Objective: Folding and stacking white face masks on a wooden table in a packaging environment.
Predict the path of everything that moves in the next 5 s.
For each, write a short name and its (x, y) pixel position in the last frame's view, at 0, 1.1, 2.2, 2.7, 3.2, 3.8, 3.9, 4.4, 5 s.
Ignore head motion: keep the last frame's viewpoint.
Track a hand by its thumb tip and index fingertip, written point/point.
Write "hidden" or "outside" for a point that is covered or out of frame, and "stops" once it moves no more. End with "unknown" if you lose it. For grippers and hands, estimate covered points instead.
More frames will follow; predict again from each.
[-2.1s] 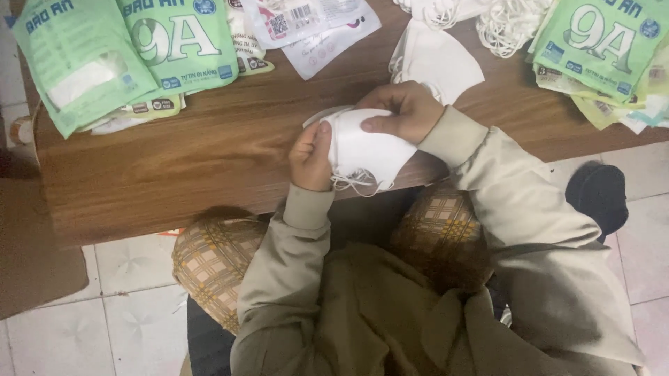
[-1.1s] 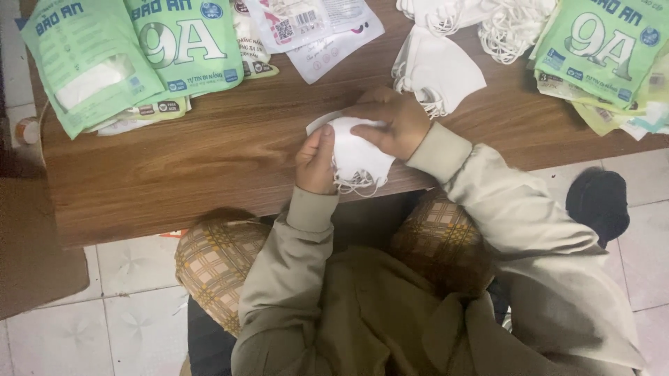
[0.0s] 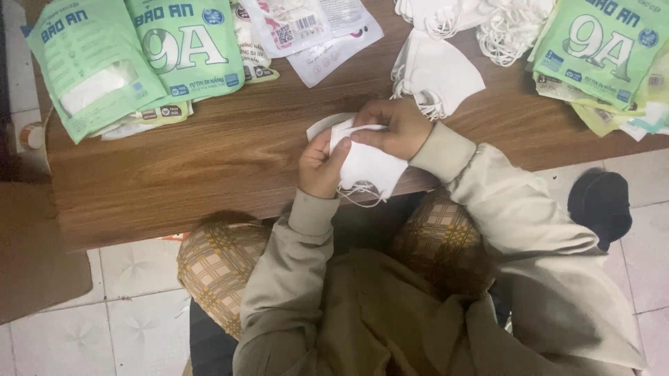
stack of white face masks: (366, 161) (367, 148) (357, 151) (361, 151) (361, 149) (362, 143) (362, 141) (357, 134) (363, 143)
white face mask: (440, 71) (429, 68) (399, 103) (367, 152) hidden hidden hidden hidden hidden
white face mask: hidden hidden hidden (447, 71) (447, 71) (436, 68) (435, 65) (431, 70) (387, 145)
left hand: (350, 137)/(346, 126) (344, 143)/(344, 128) (342, 142)/(342, 127) (341, 135)/(343, 129) (340, 137)/(341, 132) (339, 131)/(343, 126) (340, 128)/(344, 124) (334, 127)/(335, 121) (331, 134)/(338, 121)
right hand: (350, 132)/(354, 124) (430, 84)/(446, 41) (405, 74)/(406, 76) (357, 122)/(359, 115) (420, 85)/(439, 55) (417, 86)/(433, 53) (425, 84)/(431, 57) (424, 75)/(424, 60) (361, 132)/(366, 115)

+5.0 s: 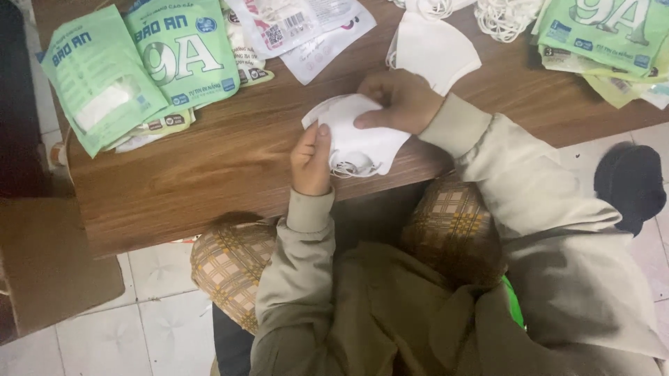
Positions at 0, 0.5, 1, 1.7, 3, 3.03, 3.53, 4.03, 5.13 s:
white face mask: (437, 50) (437, 50) (437, 50) (437, 50) (414, 49) (414, 49) (392, 50) (353, 134) hidden
left hand: (324, 129)/(332, 115) (324, 126)/(333, 112) (326, 124)/(329, 115) (309, 125)/(314, 114) (311, 126)/(316, 114) (311, 125)/(316, 113) (310, 125)/(317, 114) (315, 122)/(323, 112) (326, 128)/(326, 113)
right hand: (353, 124)/(359, 107) (348, 128)/(352, 112) (342, 130)/(348, 117) (419, 61)/(440, 15) (427, 64)/(426, 28) (424, 63)/(426, 24) (407, 42)/(415, 35) (355, 121)/(358, 109) (420, 49)/(438, 15)

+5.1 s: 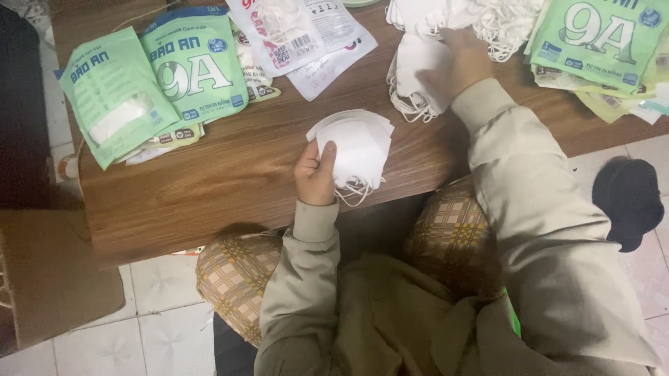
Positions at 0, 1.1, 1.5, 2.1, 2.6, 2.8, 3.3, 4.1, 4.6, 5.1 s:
white face mask: (418, 69) (401, 66) (365, 145) (362, 155) hidden hidden hidden hidden hidden hidden
left hand: (330, 144)/(330, 130) (331, 144)/(331, 130) (321, 139)/(327, 129) (329, 140)/(330, 130) (332, 143)/(304, 119) (342, 148)/(333, 127) (339, 149)/(338, 133) stops
right hand: (419, 71)/(435, 40) (426, 44)/(427, 44) (363, 118)/(366, 112) (355, 130)/(358, 125) (351, 140)/(352, 118) (355, 133)/(356, 115) (416, 73)/(432, 51) (417, 85)/(435, 43) (415, 87)/(437, 44) (434, 54)/(433, 58)

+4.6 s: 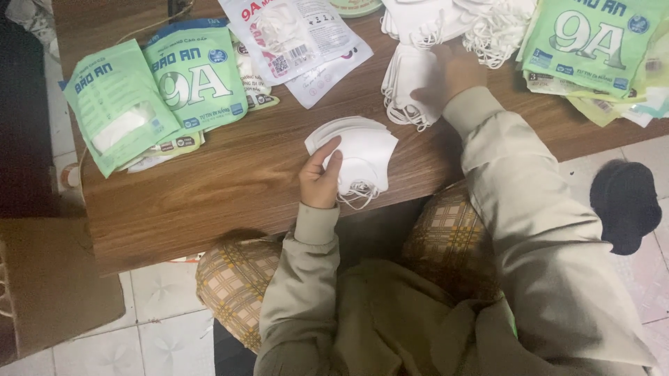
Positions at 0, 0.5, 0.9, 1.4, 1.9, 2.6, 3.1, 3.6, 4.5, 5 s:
stack of white face masks: (358, 155) (357, 155) (354, 160) (358, 163) (358, 159) (351, 154) (344, 158) (358, 162) (350, 154) (351, 154)
white face mask: (414, 78) (412, 80) (381, 112) (367, 169) hidden hidden hidden hidden hidden hidden
white face mask: hidden hidden hidden (417, 80) (417, 80) (404, 85) (375, 110) (360, 164) hidden hidden
left hand: (338, 153)/(337, 139) (338, 152)/(337, 139) (333, 149)/(337, 140) (337, 145)/(340, 139) (334, 150)/(340, 142) (323, 147)/(321, 138) (310, 149)/(317, 139) (326, 148)/(338, 139) (312, 148)/(325, 140) (314, 148)/(326, 138)
right hand: (411, 94)/(433, 52) (430, 61)/(429, 65) (392, 78)/(396, 81) (350, 138)/(352, 136) (408, 87)/(422, 62) (414, 70)/(415, 65) (389, 78)/(390, 75) (351, 140)/(352, 133) (389, 86)/(395, 77) (405, 94)/(427, 55)

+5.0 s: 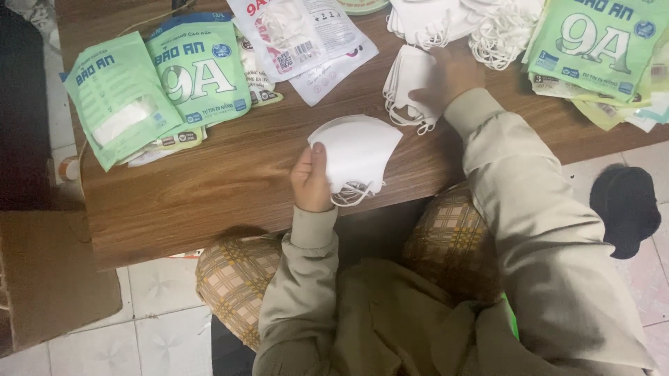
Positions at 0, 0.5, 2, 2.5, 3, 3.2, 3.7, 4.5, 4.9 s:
white face mask: (414, 79) (414, 79) (409, 83) (411, 87) (406, 76) (387, 94) (358, 165) hidden hidden
right hand: (410, 94)/(432, 55) (411, 92)/(429, 61) (417, 86)/(423, 69) (419, 91)/(422, 68) (436, 41)/(438, 40) (413, 59)/(417, 58) (358, 130)/(358, 128) (403, 92)/(410, 77) (405, 102)/(418, 71)

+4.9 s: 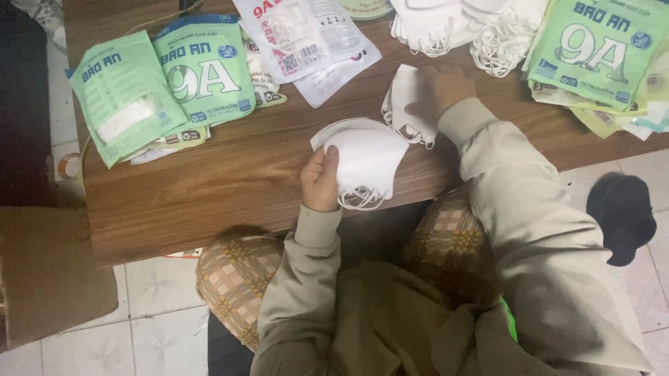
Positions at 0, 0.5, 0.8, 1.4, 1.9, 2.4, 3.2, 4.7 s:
white face mask: (410, 98) (409, 102) (409, 101) (412, 103) (411, 100) (391, 141) (367, 163) hidden
white face mask: hidden hidden hidden hidden hidden hidden (423, 97) (411, 103)
right hand: (407, 107)/(420, 76) (408, 113)/(416, 87) (410, 109)/(419, 93) (419, 82)/(424, 81) (417, 74)/(419, 65) (384, 114)/(382, 110) (356, 143)/(359, 140) (411, 105)/(428, 90)

